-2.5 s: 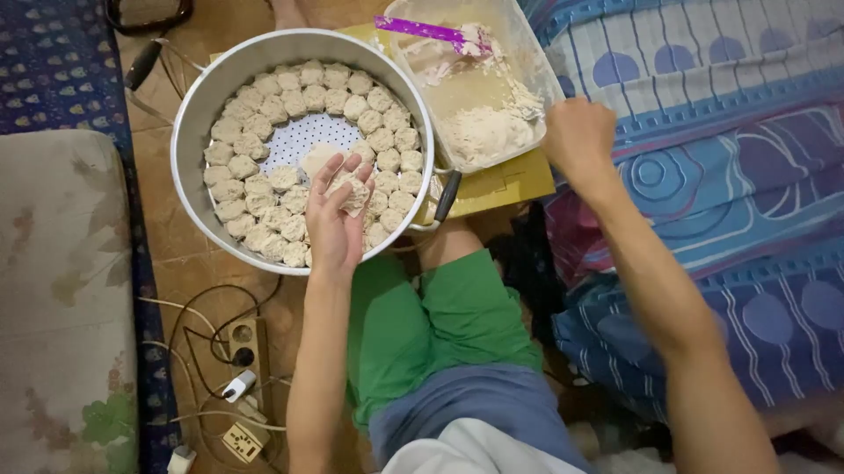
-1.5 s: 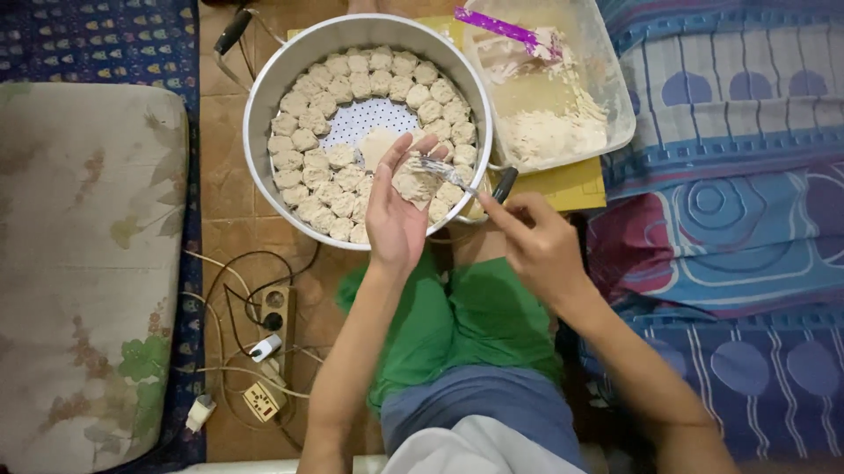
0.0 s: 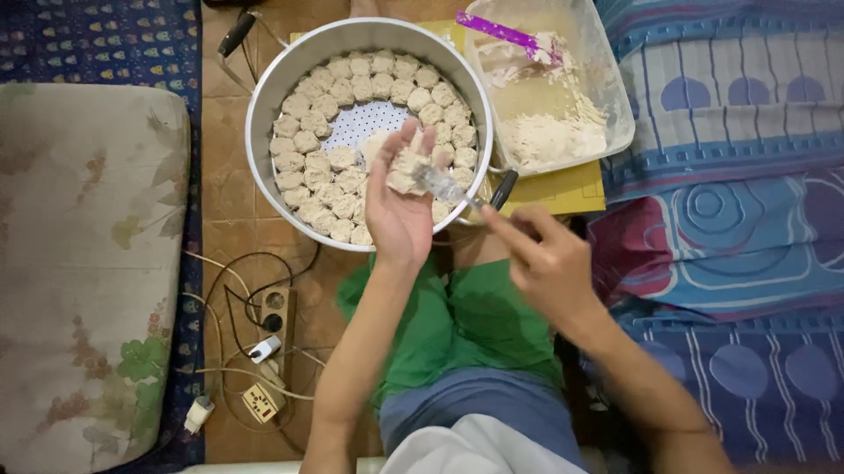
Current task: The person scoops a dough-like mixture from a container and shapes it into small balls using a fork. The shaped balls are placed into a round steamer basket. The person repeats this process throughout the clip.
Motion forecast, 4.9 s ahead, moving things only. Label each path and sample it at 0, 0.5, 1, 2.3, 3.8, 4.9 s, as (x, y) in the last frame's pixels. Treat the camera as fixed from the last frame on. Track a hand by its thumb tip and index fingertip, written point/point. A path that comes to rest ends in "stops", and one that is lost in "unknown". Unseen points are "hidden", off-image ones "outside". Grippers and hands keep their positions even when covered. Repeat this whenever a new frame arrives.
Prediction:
metal fork: (472, 201) (471, 197) (480, 192) (475, 188) (618, 121) (581, 119)
dough ball: (409, 172) (411, 161) (409, 165) (410, 159) (361, 169) (355, 174)
left hand: (378, 159)/(398, 132) (405, 160)/(381, 121) (395, 154)/(398, 133) (386, 146)/(407, 131) (356, 157)/(354, 145) (348, 161)/(343, 148)
right hand: (519, 233)/(487, 214) (523, 220)/(485, 203) (524, 211)/(489, 198) (518, 215)/(484, 192) (629, 124)/(630, 121) (620, 117)/(612, 124)

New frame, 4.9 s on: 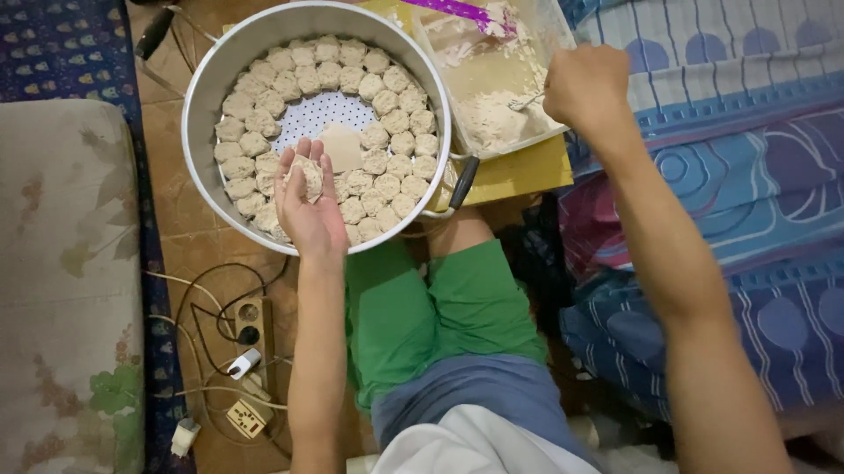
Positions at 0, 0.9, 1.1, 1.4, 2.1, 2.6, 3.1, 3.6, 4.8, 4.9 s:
metal fork: (538, 96) (539, 105) (533, 93) (472, 156) (456, 193) (440, 198) (449, 191) (516, 136) (542, 105) (542, 104)
dough ball: (306, 178) (308, 177) (319, 173) (351, 176) (361, 181) (363, 188) (370, 185) (359, 182) stops
left hand: (296, 165)/(290, 151) (302, 169)/(290, 154) (298, 163)/(305, 145) (320, 168)/(343, 140) (351, 178)/(352, 147) (353, 177)/(359, 149) (345, 169)/(371, 149) (358, 171)/(368, 157) stops
right hand: (576, 90)/(568, 99) (547, 108)/(542, 98) (537, 104)/(529, 90) (500, 168)/(480, 157) (497, 205)/(465, 196) (490, 211)/(445, 201) (500, 202)/(461, 194) (555, 165)/(518, 147) (577, 121)/(567, 121) (573, 120)/(567, 131)

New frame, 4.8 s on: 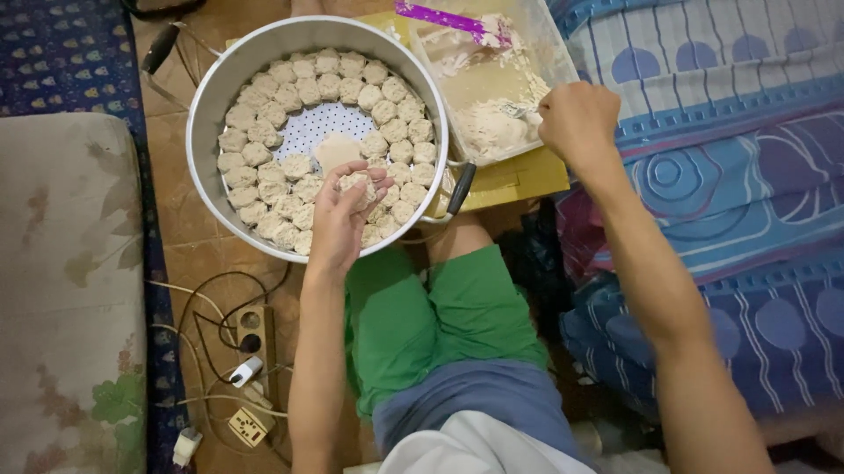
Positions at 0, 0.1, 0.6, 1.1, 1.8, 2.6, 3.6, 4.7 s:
metal fork: (537, 113) (538, 112) (540, 102) (439, 200) (426, 205) (427, 201) (440, 194) (442, 193)
dough ball: (356, 190) (358, 189) (355, 191) (370, 199) (356, 194) (362, 186) stops
left hand: (363, 181)/(365, 167) (363, 180)/(366, 166) (350, 180)/(358, 164) (337, 184)/(373, 163) (326, 177)/(348, 167) (339, 170)/(343, 156) (349, 176)/(356, 160) (347, 171)/(354, 164)
right hand: (572, 128)/(561, 128) (568, 127)/(562, 138) (547, 108)/(542, 99) (477, 209)/(447, 203) (479, 214)/(435, 209) (477, 213)/(440, 208) (495, 205)/(449, 198) (498, 203)/(451, 196)

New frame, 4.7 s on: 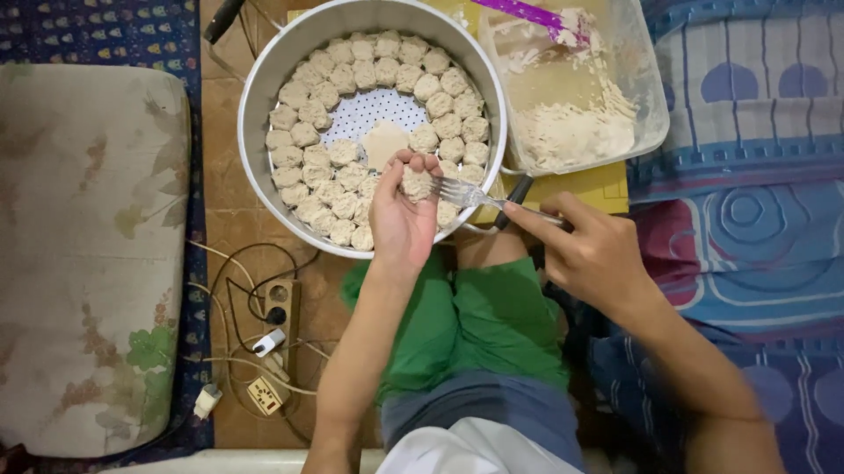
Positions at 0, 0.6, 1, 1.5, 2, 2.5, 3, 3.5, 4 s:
dough ball: (417, 183) (423, 182) (420, 173) (424, 169) (418, 172) (434, 167) (419, 176) (420, 179) (427, 184)
left hand: (398, 163)/(406, 156) (407, 163)/(416, 153) (398, 157)/(409, 144) (400, 155)/(412, 154) (399, 152)/(407, 143) (421, 159)/(426, 135) (406, 145)/(419, 159) (411, 150)/(425, 164) (418, 157)/(432, 171)
right hand: (556, 222)/(505, 208) (550, 227)/(499, 212) (540, 234)/(496, 217) (546, 221)/(504, 206) (533, 235)/(490, 221) (554, 220)/(508, 209) (546, 232)/(502, 218) stops

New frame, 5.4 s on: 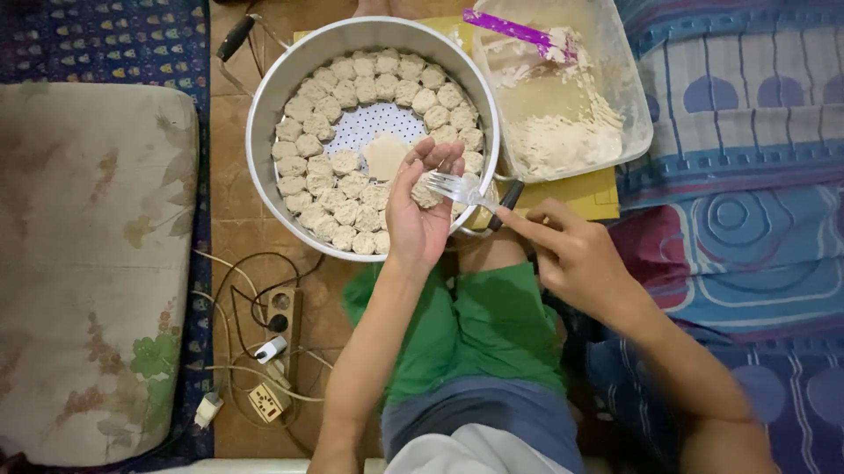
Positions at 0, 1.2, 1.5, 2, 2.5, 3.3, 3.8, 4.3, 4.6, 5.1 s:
metal fork: (489, 204) (503, 197) (498, 205) (490, 209) (505, 190) (495, 166) stops
dough ball: (429, 190) (431, 175) (415, 184) (417, 183) (398, 175) (394, 119) (403, 124) (413, 126) stops
left hand: (419, 165)/(430, 144) (417, 166)/(438, 142) (387, 158)/(411, 166) (396, 153)/(415, 170) (371, 145)/(393, 156) (402, 107)/(400, 99) (400, 114)/(404, 115) (394, 121)/(413, 117) (395, 139)/(382, 125) (397, 173)/(380, 152)
right hand: (539, 227)/(495, 211) (556, 225)/(514, 207) (554, 226)/(507, 213) (541, 229)/(497, 214) (555, 218)/(515, 200) (528, 187)/(507, 169) stops

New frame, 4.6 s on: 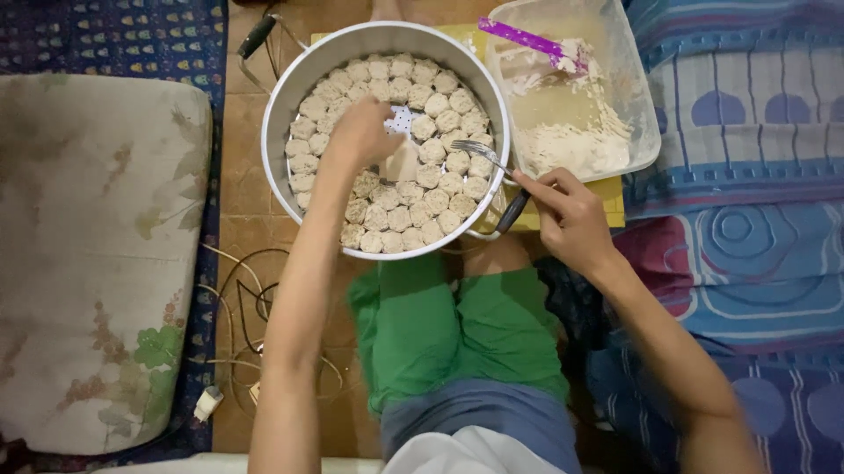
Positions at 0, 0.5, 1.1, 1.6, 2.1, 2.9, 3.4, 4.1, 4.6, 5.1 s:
metal fork: (506, 170) (508, 169) (508, 169) (505, 170) (508, 168) (505, 168) (506, 167) (506, 166) (625, 133) (592, 134)
large stack of pale square wrappers: (398, 161) (404, 155) (398, 113) (455, 94) stops
small stack of pale square wrappers: hidden hidden (406, 157) (406, 157) (406, 156) (426, 66) stops
single pale square wrapper: hidden hidden hidden hidden hidden hidden hidden (341, 108) (374, 178) (373, 180)
left hand: (405, 139)/(392, 125) (405, 173)/(389, 152) (396, 135)/(393, 95) (456, 99)/(448, 72) (396, 169)/(391, 146) (416, 71)/(393, 30) (468, 117)/(451, 109) (331, 92)/(347, 79) (369, 168)/(380, 146) (369, 170)/(373, 148)
right hand: (541, 188)/(514, 172) (540, 191)/(516, 176) (541, 194)/(518, 171) (538, 194)/(516, 172) (541, 188)/(515, 172) (539, 196)/(516, 172) (544, 198)/(516, 170) (540, 191)/(516, 168) (632, 141)/(632, 130) (636, 125)/(631, 130)

